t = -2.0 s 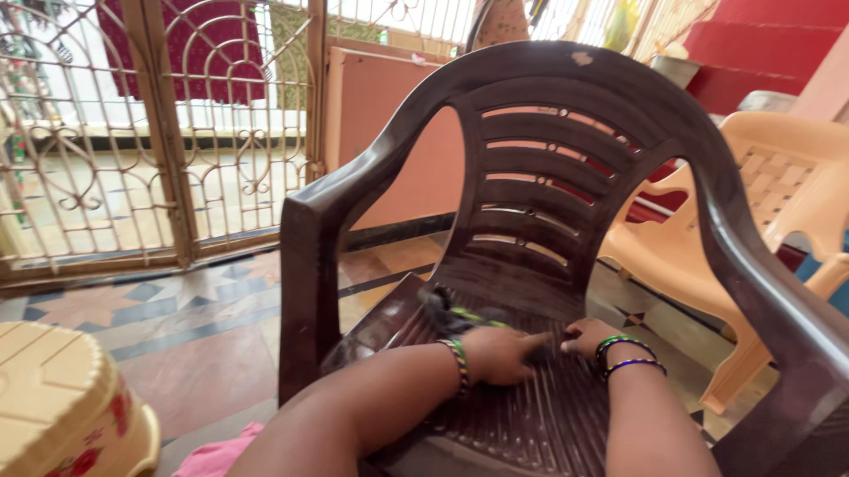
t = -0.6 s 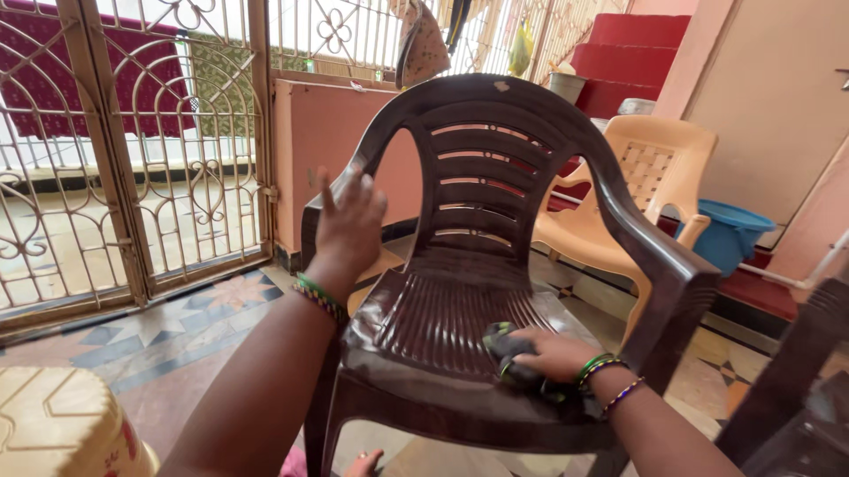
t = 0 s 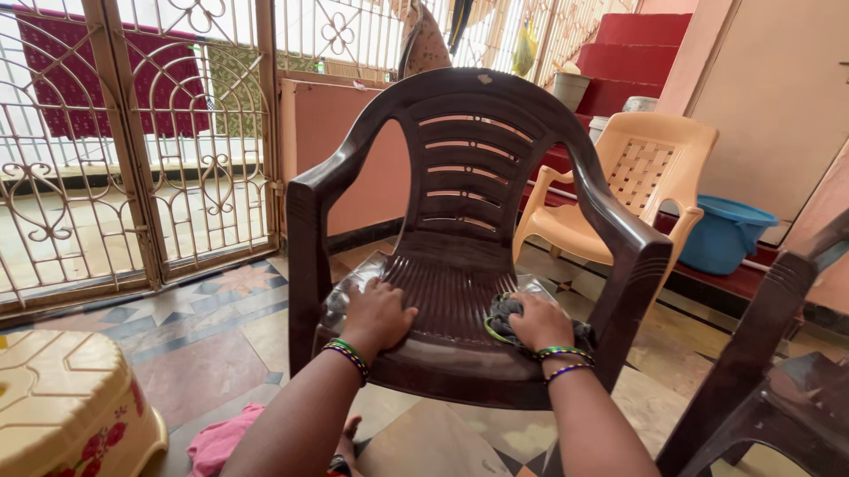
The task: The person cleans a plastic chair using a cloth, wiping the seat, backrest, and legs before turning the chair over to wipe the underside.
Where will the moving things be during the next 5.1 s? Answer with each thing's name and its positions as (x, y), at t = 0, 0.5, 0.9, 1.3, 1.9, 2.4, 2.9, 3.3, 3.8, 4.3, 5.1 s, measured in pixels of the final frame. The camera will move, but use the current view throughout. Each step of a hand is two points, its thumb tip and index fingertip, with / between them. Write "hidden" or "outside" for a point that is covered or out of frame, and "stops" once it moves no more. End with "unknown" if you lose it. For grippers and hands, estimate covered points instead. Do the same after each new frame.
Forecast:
dark grey cloth with green trim: (520, 321) (521, 317) (517, 324) (508, 321) (511, 299) (425, 312) (429, 284) (457, 272) (427, 308) (569, 282) (648, 285)
left hand: (415, 309)/(397, 297) (405, 295)/(389, 295) (409, 309)/(393, 310) (408, 320)/(389, 314) (404, 294)/(385, 272) (403, 264)/(381, 269) (414, 263)/(388, 263) (412, 249)/(390, 256) (415, 251)/(390, 254) (523, 287)/(508, 272) (632, 369)/(626, 300)
right hand: (516, 316)/(514, 295) (513, 311)/(511, 291) (511, 315)/(509, 295) (506, 320)/(493, 299) (486, 295)/(493, 283) (410, 308)/(398, 284) (417, 291)/(417, 278) (442, 270)/(448, 253) (403, 317)/(393, 299) (572, 291)/(571, 277) (645, 266)/(648, 252)

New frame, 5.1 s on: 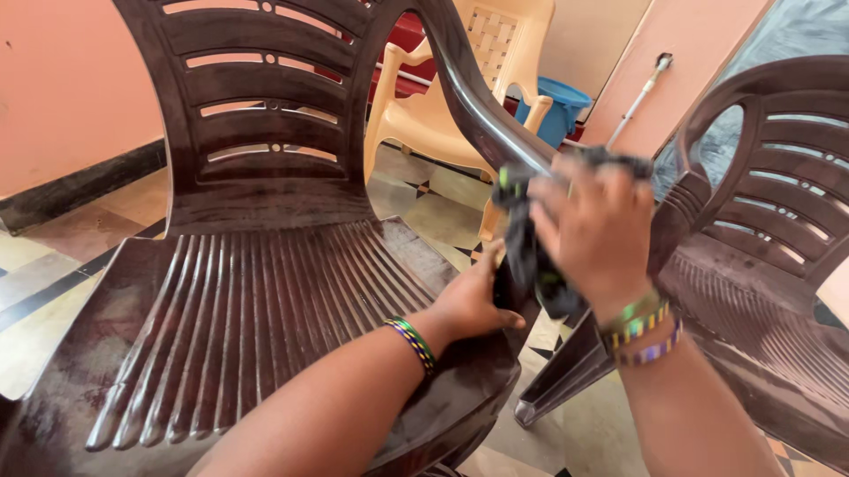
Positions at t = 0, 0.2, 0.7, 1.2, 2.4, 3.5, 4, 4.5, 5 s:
dark brown plastic armchair: (271, 204) (273, 205) (267, 207) (257, 202) (245, 177) (269, 179) (269, 180) (271, 176) (267, 172)
dark grey cloth with green trim: (541, 236) (524, 226) (524, 243) (513, 264) (565, 208) (537, 132) outside outside outside
left hand: (520, 327)/(505, 242) (499, 258)/(496, 225) (499, 259)/(493, 241) (492, 250)/(470, 221) (543, 311)/(522, 274) outside outside outside unknown
right hand: (536, 211)/(539, 191) (532, 204)/(531, 187) (521, 222)/(522, 210) (495, 296)/(494, 270) (536, 204)/(547, 98) (533, 32)/(583, 9) outside outside outside

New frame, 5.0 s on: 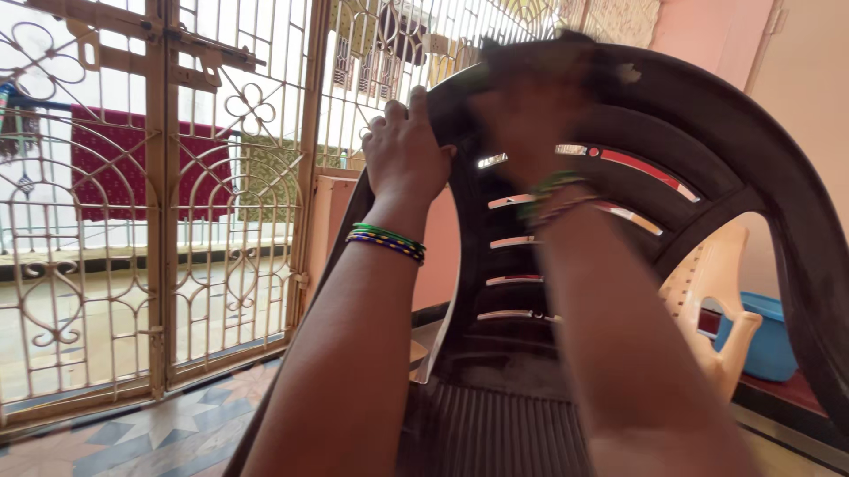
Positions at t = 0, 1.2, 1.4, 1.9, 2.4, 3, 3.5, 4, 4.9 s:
dark grey cloth with green trim: (533, 73) (534, 156) (744, 182) (467, 130) (689, 145) (529, 152) (500, 305) (424, 322) (343, 309)
left hand: (449, 152)/(414, 92) (454, 159)/(417, 96) (453, 156)/(415, 94) (441, 156)/(408, 93) (445, 151)/(402, 91) (435, 168)/(398, 92) (405, 161)/(407, 94) (365, 175)/(365, 192) (253, 150)/(322, 173)
right hand: (482, 126)/(490, 81) (551, 164)/(558, 88) (682, 194)/(745, 142) (455, 169)/(443, 114) (670, 132)/(732, 92) (525, 159)/(541, 104) (491, 304)/(502, 265) (411, 331)/(428, 304) (348, 338)/(327, 308)

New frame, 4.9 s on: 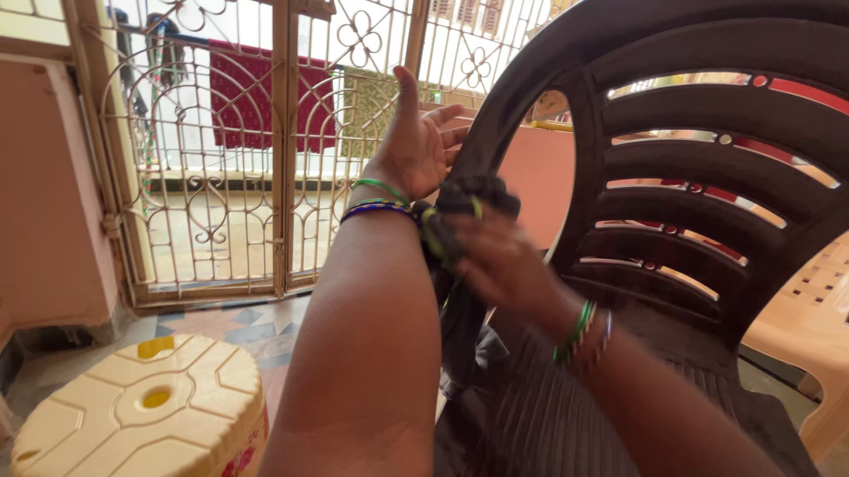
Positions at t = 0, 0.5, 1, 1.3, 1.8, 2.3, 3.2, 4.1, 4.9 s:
dark brown plastic armchair: (639, 315) (632, 313) (645, 316) (642, 309) (637, 322) (638, 318) (646, 316) (641, 321) (659, 325)
dark grey cloth with green trim: (462, 238) (461, 197) (484, 189) (507, 144) (477, 325) (828, 298) (664, 299) (677, 317) (668, 363)
left hand: (389, 74)/(445, 103) (377, 70)/(420, 102) (474, 80)/(499, 111) (463, 72)/(502, 111) (517, 160)/(486, 115) (521, 176)/(498, 133) (566, 291)/(549, 258) (572, 294)/(549, 256) (585, 272)/(572, 255)
right hand: (463, 266)/(448, 235) (453, 221)/(437, 185) (483, 201)/(466, 173) (484, 146)/(487, 122) (483, 351)/(473, 338) outside (644, 300)/(635, 266) (667, 307)/(670, 278) (736, 259)/(725, 276)

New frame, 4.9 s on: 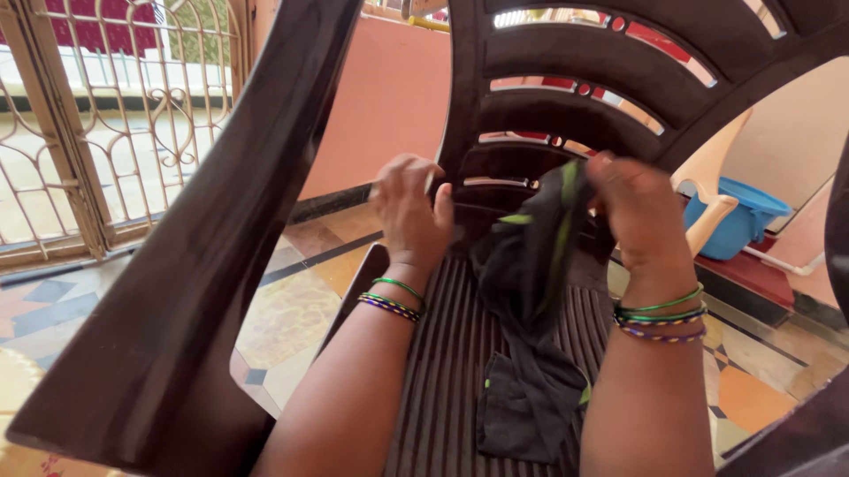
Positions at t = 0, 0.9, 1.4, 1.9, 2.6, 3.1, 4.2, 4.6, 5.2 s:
dark brown plastic armchair: (525, 241) (506, 238) (503, 233) (510, 237) (520, 239) (508, 238) (496, 230) (506, 238) (514, 239)
dark grey cloth with green trim: (533, 278) (447, 220) (510, 277) (518, 294) (493, 206) (498, 236) (564, 232) (497, 212) (555, 224)
left hand: (450, 190)/(434, 171) (433, 208)/(407, 168) (435, 210)/(410, 174) (444, 214)/(418, 175) (447, 220)/(419, 173) (449, 215)/(415, 175) (441, 209)/(417, 172) (448, 207)/(423, 172) (451, 208)/(421, 170)
right hand: (597, 162)/(586, 182) (442, 201)/(450, 149) (542, 194)/(556, 157) (562, 195)/(567, 156) (499, 136)/(502, 93) (495, 138)/(490, 101) (593, 101)/(594, 57) (559, 87)/(566, 41) (630, 110)/(623, 73)

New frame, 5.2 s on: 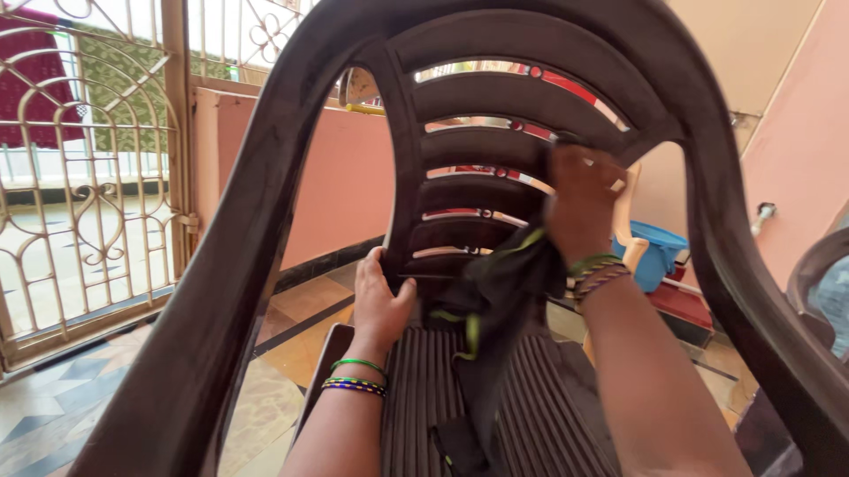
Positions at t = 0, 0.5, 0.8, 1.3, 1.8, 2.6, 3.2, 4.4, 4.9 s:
dark brown plastic armchair: (472, 302) (466, 301) (466, 300) (471, 298) (473, 303) (460, 298) (452, 292) (445, 299) (452, 297)
dark grey cloth with green trim: (507, 285) (514, 288) (540, 275) (459, 236) (467, 236) (520, 315) (460, 376) (443, 392) (477, 390)
left hand: (411, 279)/(379, 247) (406, 280)/(375, 246) (409, 281)/(374, 245) (413, 276)/(381, 243) (405, 276)/(379, 246) (405, 282)/(374, 245) (404, 278)/(369, 239) (392, 312)/(375, 264) (458, 372)/(440, 346)
right hand: (551, 185)/(540, 157) (575, 192)/(568, 156) (566, 121)/(560, 83) (506, 115)/(499, 67) (540, 120)/(536, 92) (563, 227)/(561, 198) (419, 408)/(417, 366) (459, 376)/(462, 356) (484, 339)/(482, 330)

